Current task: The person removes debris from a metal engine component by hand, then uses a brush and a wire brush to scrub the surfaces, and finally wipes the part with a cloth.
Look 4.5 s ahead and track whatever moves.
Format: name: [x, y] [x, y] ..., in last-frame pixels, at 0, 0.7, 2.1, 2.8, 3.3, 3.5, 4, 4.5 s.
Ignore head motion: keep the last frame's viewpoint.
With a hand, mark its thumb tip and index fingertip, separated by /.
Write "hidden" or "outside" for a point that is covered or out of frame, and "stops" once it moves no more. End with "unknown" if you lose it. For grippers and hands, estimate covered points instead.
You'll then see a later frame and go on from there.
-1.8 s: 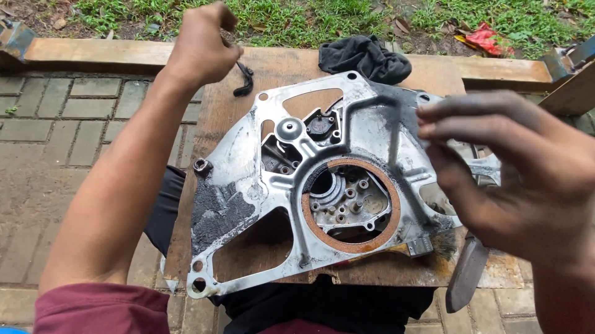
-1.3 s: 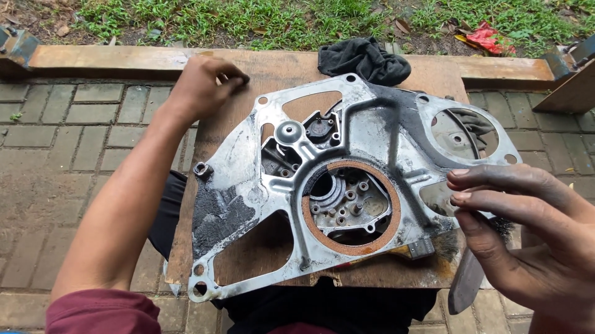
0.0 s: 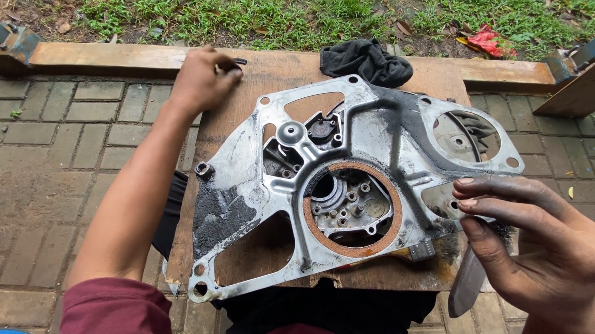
silver metal engine housing: [348, 185] [348, 185] [348, 185] [348, 185] [348, 185] [336, 177] [339, 177] [340, 183]
left hand: [242, 75]/[238, 68] [237, 45]/[236, 36] [174, 0]/[174, 3] [213, 67]/[220, 50] [290, 207]/[295, 175] [288, 209]/[297, 173] [280, 220]/[297, 165] [288, 203]/[300, 183]
right hand: [466, 214]/[468, 205] [476, 217]/[479, 208] [487, 214]/[490, 205] [486, 208]/[488, 199] [344, 195]/[332, 174] [296, 200]/[294, 170] [310, 180]/[297, 165] [310, 190]/[303, 177]

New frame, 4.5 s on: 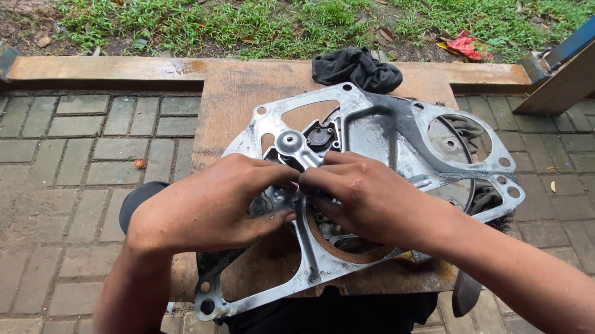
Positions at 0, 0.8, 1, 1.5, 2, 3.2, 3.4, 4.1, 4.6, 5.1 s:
right hand: [314, 200]/[306, 188] [320, 194]/[315, 190] [343, 171]/[328, 173] [317, 199]/[304, 191] [330, 189]/[303, 197] [322, 187]/[311, 186] [328, 173]/[326, 170] [349, 179]/[300, 184] [357, 171]/[326, 170] [345, 189]/[310, 183]

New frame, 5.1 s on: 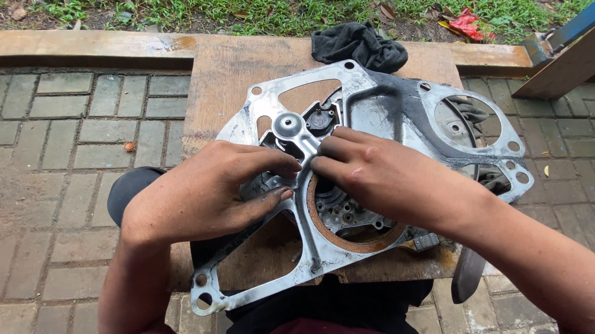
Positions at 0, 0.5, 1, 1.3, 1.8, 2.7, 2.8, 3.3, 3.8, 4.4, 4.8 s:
left hand: [291, 195]/[297, 175] [294, 196]/[300, 175] [294, 197]/[300, 174] [295, 198]/[301, 174] [295, 198]/[301, 176] [293, 198]/[300, 176] [295, 198]/[301, 175] [293, 198]/[302, 175] [295, 197]/[303, 177] [296, 202]/[305, 175] [313, 217]/[318, 176]
right hand: [348, 175]/[310, 169] [355, 169]/[312, 173] [349, 180]/[314, 156] [345, 169]/[325, 170] [348, 170]/[324, 172] [347, 170]/[320, 168] [352, 171]/[324, 172] [361, 154]/[361, 145] [325, 181]/[301, 175] [380, 281]/[384, 278] [427, 110]/[412, 82]

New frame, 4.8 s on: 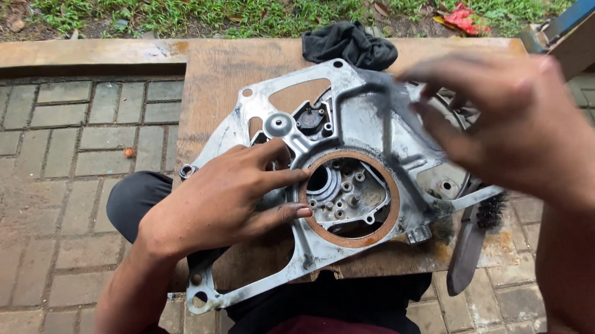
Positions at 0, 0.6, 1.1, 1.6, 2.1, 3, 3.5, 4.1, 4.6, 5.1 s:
silver metal engine housing: [343, 175] [339, 170] [339, 170] [339, 170] [335, 167] [330, 178] [327, 178] [328, 176] [326, 177] [335, 173]
paintbrush with red and yellow handle: [402, 238] [402, 238] [383, 244] [464, 264] [248, 247] [289, 266] [360, 264] [391, 263] [299, 257] [320, 261]
left hand: [308, 215]/[313, 175] [301, 233]/[301, 180] [266, 279]/[260, 261] [170, 250]/[150, 216] [185, 270]/[167, 227] [163, 278]/[187, 229] [154, 283]/[185, 232] [156, 282]/[187, 235] [150, 283]/[187, 228] [219, 292]/[176, 229]
right hand: [417, 108]/[401, 81] [446, 256]/[445, 235] [404, 250]/[407, 232] [445, 254]/[448, 232] [238, 241]/[199, 228] [295, 279]/[272, 255] unknown

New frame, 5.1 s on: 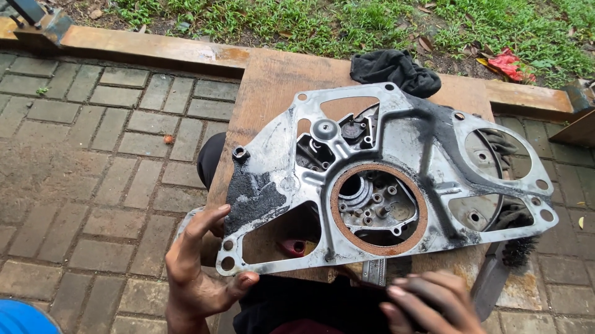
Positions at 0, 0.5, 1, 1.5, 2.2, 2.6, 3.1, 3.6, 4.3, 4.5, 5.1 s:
silver metal engine housing: [376, 186] [372, 178] [361, 176] [359, 179] [367, 189] [374, 193] [377, 194] [375, 194] [374, 189] [377, 186] [372, 188]
wire brush with gray handle: [495, 274] [492, 278] hidden hidden [296, 160] [269, 166] [247, 163] [221, 160] [287, 121] [220, 142] [234, 148]
left hand: [255, 276]/[224, 211] [238, 220]/[209, 173] [217, 219]/[211, 182] [227, 218]/[238, 203] [212, 220]/[258, 218] [218, 227]/[254, 223] [224, 226]/[258, 221] [223, 225]/[254, 220] [223, 221]/[260, 220] [225, 220]/[265, 220] [227, 219]/[270, 225]
right hand: [382, 302]/[390, 288] [478, 261]/[529, 254] unknown

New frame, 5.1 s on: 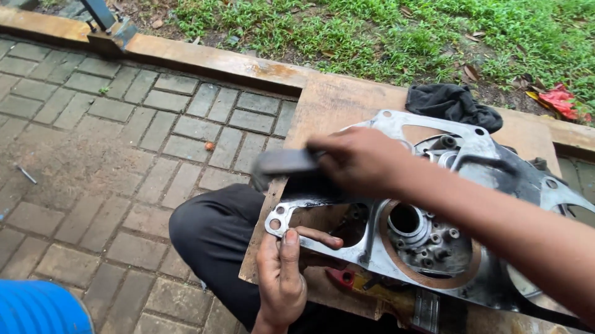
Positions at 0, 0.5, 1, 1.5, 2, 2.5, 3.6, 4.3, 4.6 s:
wire brush with gray handle: [307, 162] [305, 183] [318, 159] [340, 146] [338, 204] [316, 184] [325, 149] [340, 160] [430, 103]
left hand: [291, 231]/[328, 241] [293, 229]/[331, 240] [290, 229]/[325, 236] [290, 230]/[323, 235] [288, 232]/[314, 224] [288, 230]/[309, 221] [285, 229]/[311, 226] [287, 230]/[306, 217] [284, 228]/[307, 220]
right hand: [324, 160]/[316, 155] [321, 175]/[316, 173] [325, 160]/[329, 164] [346, 152]/[348, 153] [361, 194]/[346, 184] [340, 178]/[330, 170] [330, 151]/[334, 156] [351, 151]/[349, 160] [437, 101]/[438, 106]

